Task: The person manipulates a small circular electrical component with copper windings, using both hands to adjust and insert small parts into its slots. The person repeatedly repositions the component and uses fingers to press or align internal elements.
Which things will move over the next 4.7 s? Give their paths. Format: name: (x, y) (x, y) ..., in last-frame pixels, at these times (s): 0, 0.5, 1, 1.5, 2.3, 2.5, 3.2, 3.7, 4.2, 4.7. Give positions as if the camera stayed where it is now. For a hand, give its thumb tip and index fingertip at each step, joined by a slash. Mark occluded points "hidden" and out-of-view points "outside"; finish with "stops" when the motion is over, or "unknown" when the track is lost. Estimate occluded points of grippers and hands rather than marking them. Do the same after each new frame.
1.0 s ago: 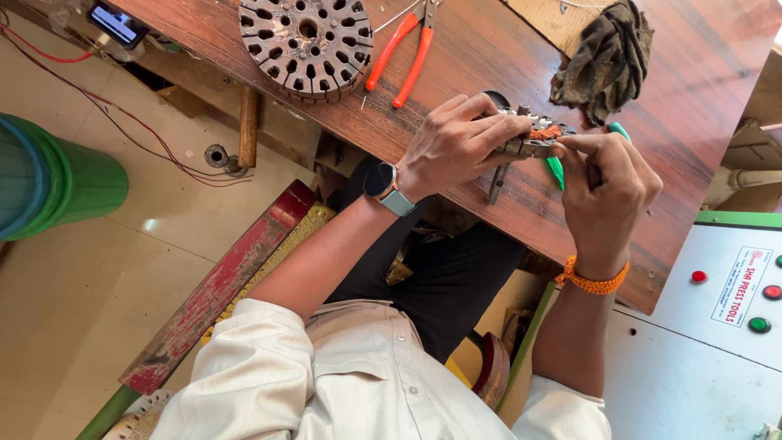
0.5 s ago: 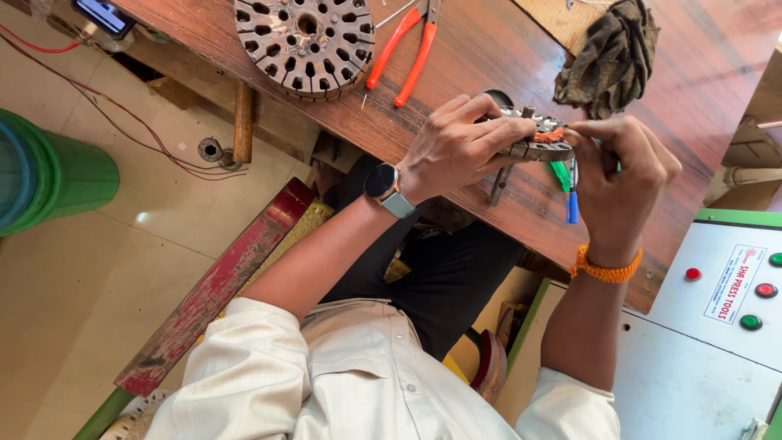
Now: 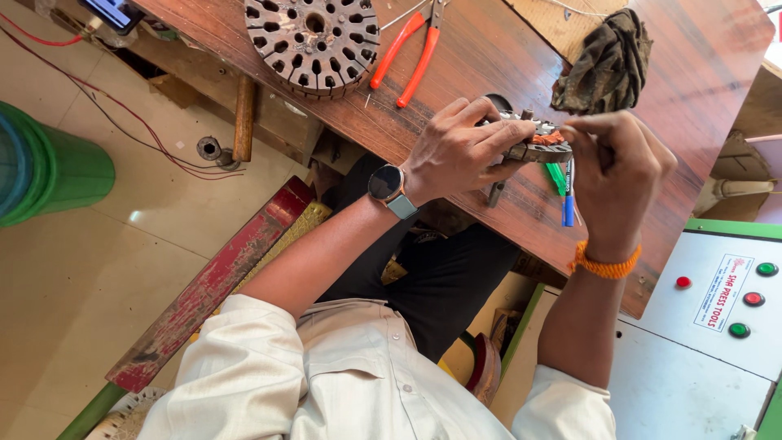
small slotted stator with copper windings and shaft: (523, 141) (527, 141) (528, 141) (515, 142) (482, 142) (481, 142) (489, 140) (487, 135) (502, 134) (496, 133)
left hand: (518, 161)/(533, 122) (518, 164)/(535, 121) (518, 163)/(532, 124) (493, 166)/(511, 130) (470, 153)/(487, 121) (467, 152)/(483, 121) (479, 152)/(484, 120) (495, 118)/(477, 98) (473, 117)/(492, 112) (482, 118)/(500, 110)
right hand: (573, 127)/(581, 134) (585, 132)/(598, 145) (586, 134)/(598, 142) (556, 133)/(568, 134) (502, 125)/(517, 115) (510, 130)/(522, 120) (506, 119)/(523, 107) (498, 94)/(512, 78) (506, 175)/(510, 164) (468, 192)/(468, 187)

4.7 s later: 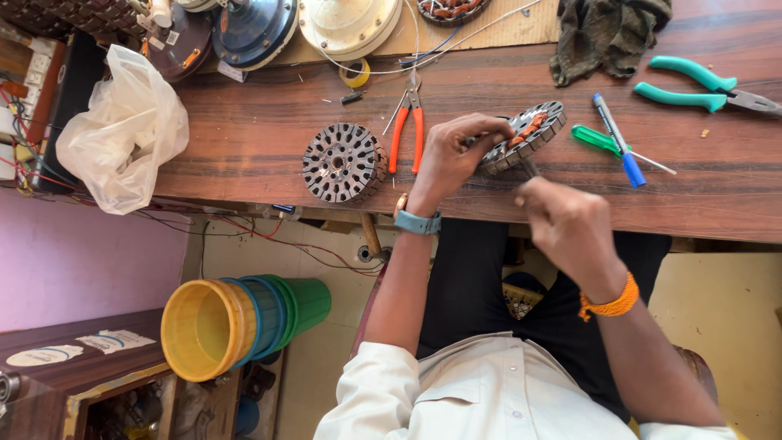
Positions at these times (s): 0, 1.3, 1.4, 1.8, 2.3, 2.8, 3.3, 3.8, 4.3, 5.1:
small slotted stator with copper windings and shaft: (523, 137) (510, 139) (511, 139) (510, 138) (519, 133) (520, 133) (518, 131) (523, 131) (523, 133) (538, 127)
left hand: (502, 134)/(512, 119) (511, 158)/(504, 121) (511, 160)/(506, 123) (515, 157)/(511, 124) (530, 142)/(511, 119) (509, 122)/(520, 113) (510, 128)/(513, 104) (529, 150)/(518, 119) (537, 151)/(523, 118) (556, 107)/(536, 97)
right hand: (526, 198)/(522, 195) (524, 132)/(530, 127) (533, 125)/(537, 122) (499, 96)/(517, 97) (511, 65)/(523, 59) (524, 149)/(524, 139) (534, 183)/(530, 182) (547, 133)/(558, 130) (538, 122)/(551, 117) (533, 77)/(551, 71)

